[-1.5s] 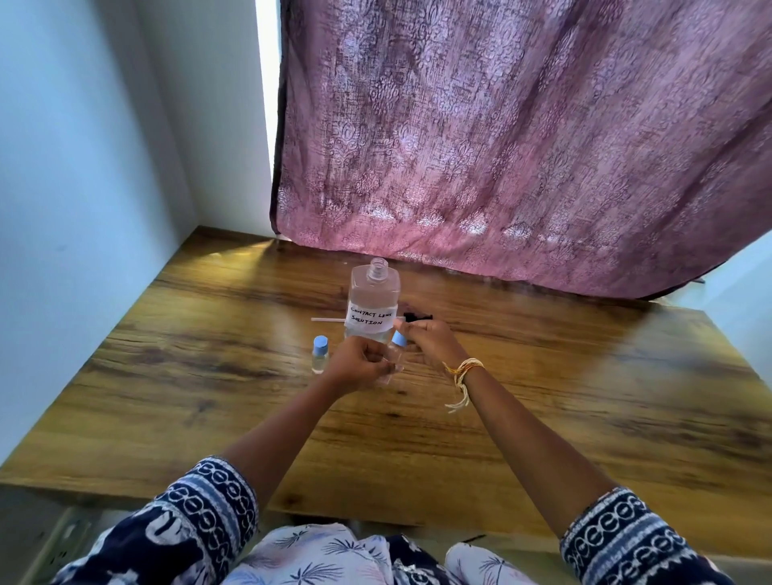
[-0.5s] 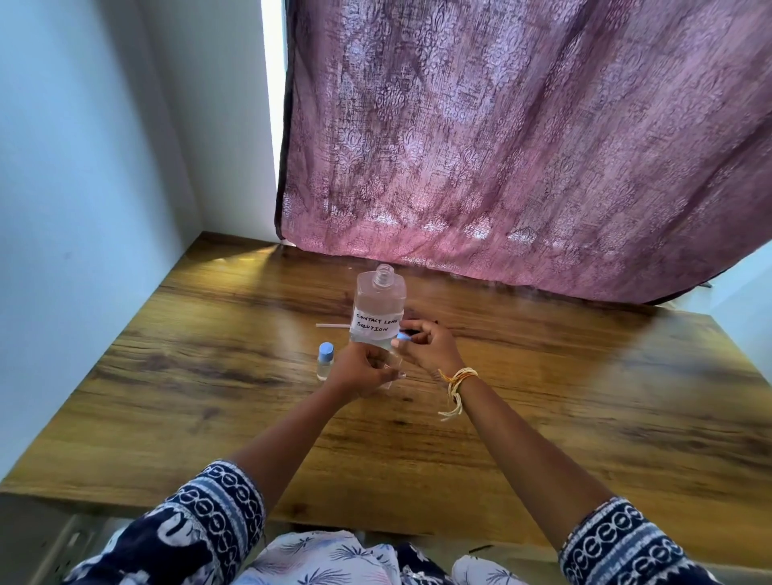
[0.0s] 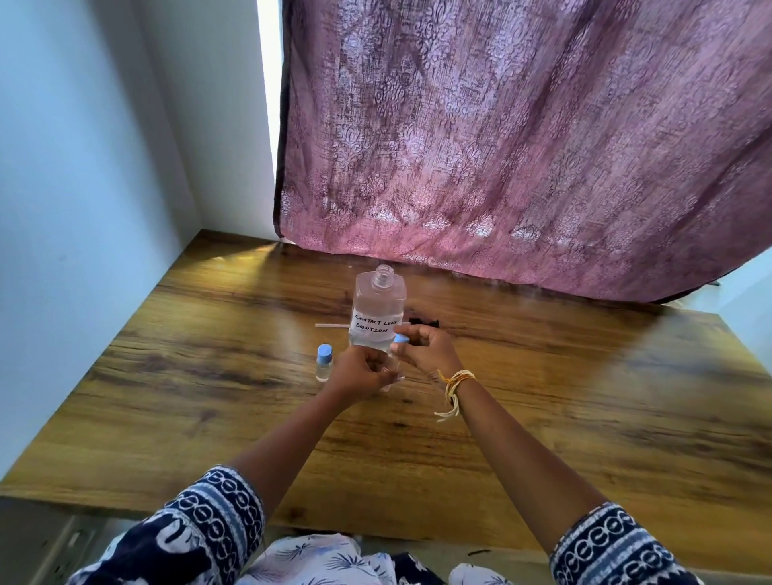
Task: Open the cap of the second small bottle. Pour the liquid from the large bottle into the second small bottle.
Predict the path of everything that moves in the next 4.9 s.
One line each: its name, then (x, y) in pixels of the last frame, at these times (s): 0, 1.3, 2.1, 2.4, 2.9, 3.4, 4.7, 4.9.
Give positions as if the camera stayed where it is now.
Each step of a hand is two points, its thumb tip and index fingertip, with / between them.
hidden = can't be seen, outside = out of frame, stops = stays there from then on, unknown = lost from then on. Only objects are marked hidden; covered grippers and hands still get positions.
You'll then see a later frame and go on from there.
small clear bottle: (391, 367) (394, 366) (381, 360) (364, 331) (337, 305) (345, 299) (396, 234) (393, 234)
small blue cap: (401, 339) hidden (425, 373) stops
large clear labeled solution bottle: (378, 310) (378, 310) (378, 310) (380, 312) (380, 317) (395, 309) (464, 185) (461, 185)
left hand: (402, 379)/(389, 371) (401, 379)/(392, 371) (394, 369)/(384, 365) (375, 346)/(367, 337) (350, 320)/(342, 304) (353, 305)/(349, 309) (404, 236)/(410, 210) (403, 236)/(407, 209)
right hand: (391, 351)/(394, 333) (426, 371)/(431, 374) (420, 360)/(424, 335) (383, 335)/(400, 298) (359, 320)/(385, 293) (373, 305)/(401, 278) (435, 199)/(454, 158) (428, 194)/(451, 158)

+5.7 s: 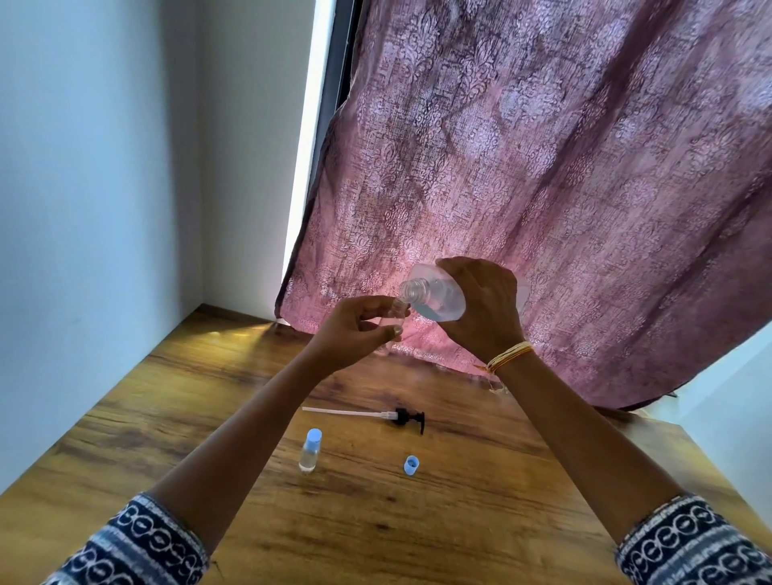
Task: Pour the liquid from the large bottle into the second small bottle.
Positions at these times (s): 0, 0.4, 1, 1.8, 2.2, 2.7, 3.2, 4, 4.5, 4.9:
small clear bottle: (391, 328) (388, 328) (386, 328) (386, 326) (386, 326) (388, 326) (390, 324) (391, 329) (379, 342) (368, 352)
large clear labeled solution bottle: (450, 293) (449, 292) (449, 288) (452, 285) (454, 284) (458, 281) (459, 282) (447, 301) (430, 344) (405, 375)
left hand: (399, 332)/(403, 306) (394, 333)/(399, 306) (393, 331)/(397, 306) (394, 328)/(397, 304) (394, 330)/(397, 303) (397, 330)/(399, 304) (398, 327)/(400, 304) (399, 336)/(401, 309) (389, 350)/(388, 324) (378, 362)/(378, 339)
right hand: (428, 300)/(442, 269) (429, 299)/(442, 268) (432, 298)/(443, 264) (434, 296)/(444, 260) (435, 293)/(446, 258) (437, 291)/(451, 255) (438, 292)/(451, 256) (420, 307)/(440, 277) (406, 352)/(426, 315) (393, 376)/(403, 351)

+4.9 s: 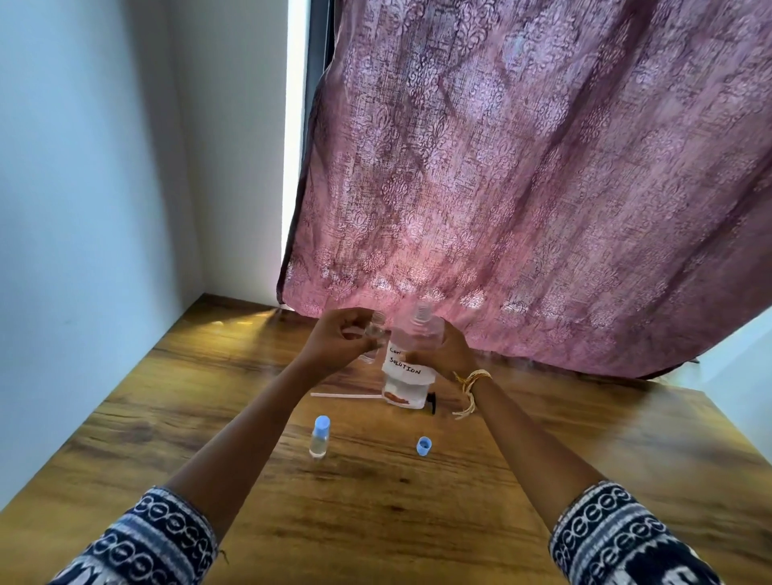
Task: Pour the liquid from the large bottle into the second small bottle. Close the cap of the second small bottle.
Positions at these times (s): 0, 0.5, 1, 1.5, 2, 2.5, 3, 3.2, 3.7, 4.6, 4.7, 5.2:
small clear bottle: (373, 337) (352, 351) (352, 357) (356, 364) (370, 398) (400, 439) (396, 432) (399, 439) (421, 468) stops
small blue cap: (423, 446) (423, 446) (423, 446) (425, 448) (422, 435) (425, 415) (411, 408) (412, 417) (430, 446) stops
large clear labeled solution bottle: (413, 358) (385, 383) stops
left hand: (384, 346)/(383, 322) (362, 361)/(360, 340) (358, 368)/(358, 345) (363, 375)/(364, 352) (385, 408)/(381, 385) (410, 448)/(402, 420) (407, 439)/(398, 416) (409, 446)/(404, 426) (424, 477)/(422, 463) (433, 474)/(433, 450) stops
right hand: (401, 359)/(410, 332) (388, 392)/(382, 355) (410, 400)/(394, 375) (412, 451)/(427, 444) (411, 425)/(407, 427) (420, 400)/(427, 404) (411, 401)/(406, 388) (416, 412)/(405, 394) (417, 448)/(436, 445) (420, 449)/(439, 448) (417, 447)/(442, 448) (437, 457)/(433, 446)

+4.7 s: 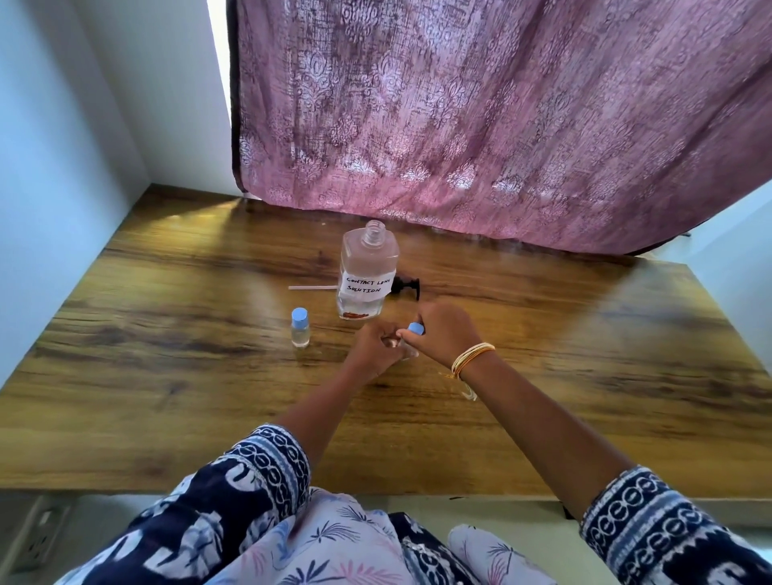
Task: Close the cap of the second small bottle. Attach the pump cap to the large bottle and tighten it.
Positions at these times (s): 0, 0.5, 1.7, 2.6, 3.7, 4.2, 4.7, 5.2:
small clear bottle: (409, 349) (409, 348) (405, 353) (409, 347) (410, 339) (426, 325) stops
small blue cap: (415, 329) (414, 332) (409, 338) (413, 333) (417, 324) (432, 308) stops
left hand: (415, 354)/(416, 334) (418, 354)/(414, 333) (415, 354)/(410, 340) (417, 353)/(410, 335) (388, 350)/(400, 327) (388, 351)/(397, 334) (371, 322)/(356, 317) (394, 260)/(354, 226)
right hand: (399, 332)/(425, 332) (420, 340)/(415, 330) (409, 332)/(418, 322) (420, 333)/(411, 322) (405, 344)/(414, 320) (435, 339)/(429, 313) (446, 294)/(431, 288) (409, 279)/(404, 276)

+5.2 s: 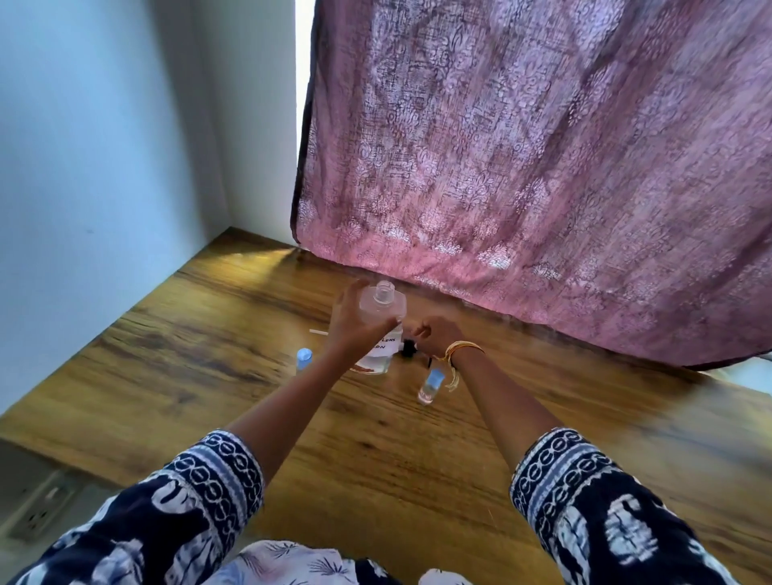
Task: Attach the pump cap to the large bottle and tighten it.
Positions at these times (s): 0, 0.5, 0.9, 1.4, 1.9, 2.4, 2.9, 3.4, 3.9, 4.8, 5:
black pump cap with tube: (408, 347) (408, 343) (421, 321) (476, 295) (494, 262) (453, 217) (402, 251) (387, 273) stops
left hand: (400, 321)/(371, 284) (399, 306)/(386, 292) (400, 304)/(386, 295) (400, 302)/(390, 292) (399, 303)/(389, 293) (401, 303)/(388, 289) (397, 309)/(389, 286) (399, 306)/(392, 290) (398, 309)/(393, 288) stops
right hand: (420, 344)/(416, 340) (407, 356)/(406, 346) (432, 333)/(432, 324) (491, 299)/(482, 302) (518, 254)/(501, 256) (464, 211)/(444, 210) (388, 284)/(369, 268) (402, 296)/(380, 294) (393, 294)/(402, 288) (383, 289)/(392, 274) (371, 286)/(394, 279)

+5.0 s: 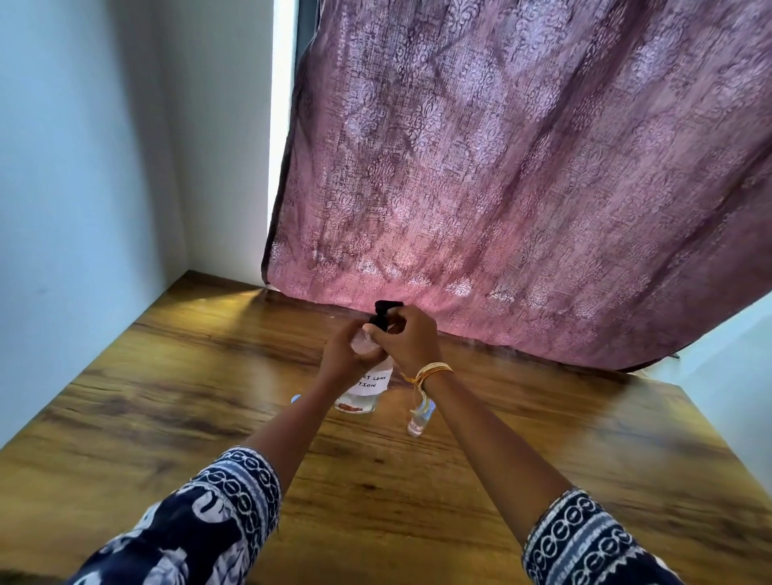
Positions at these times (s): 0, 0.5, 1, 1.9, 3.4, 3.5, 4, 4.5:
right hand: (366, 327)/(385, 319) (378, 336)/(378, 318) (377, 330)/(386, 315) (365, 339)/(379, 314) (373, 337)/(383, 323) (368, 334)/(385, 320) (375, 339)/(387, 310) (375, 342)/(379, 314)

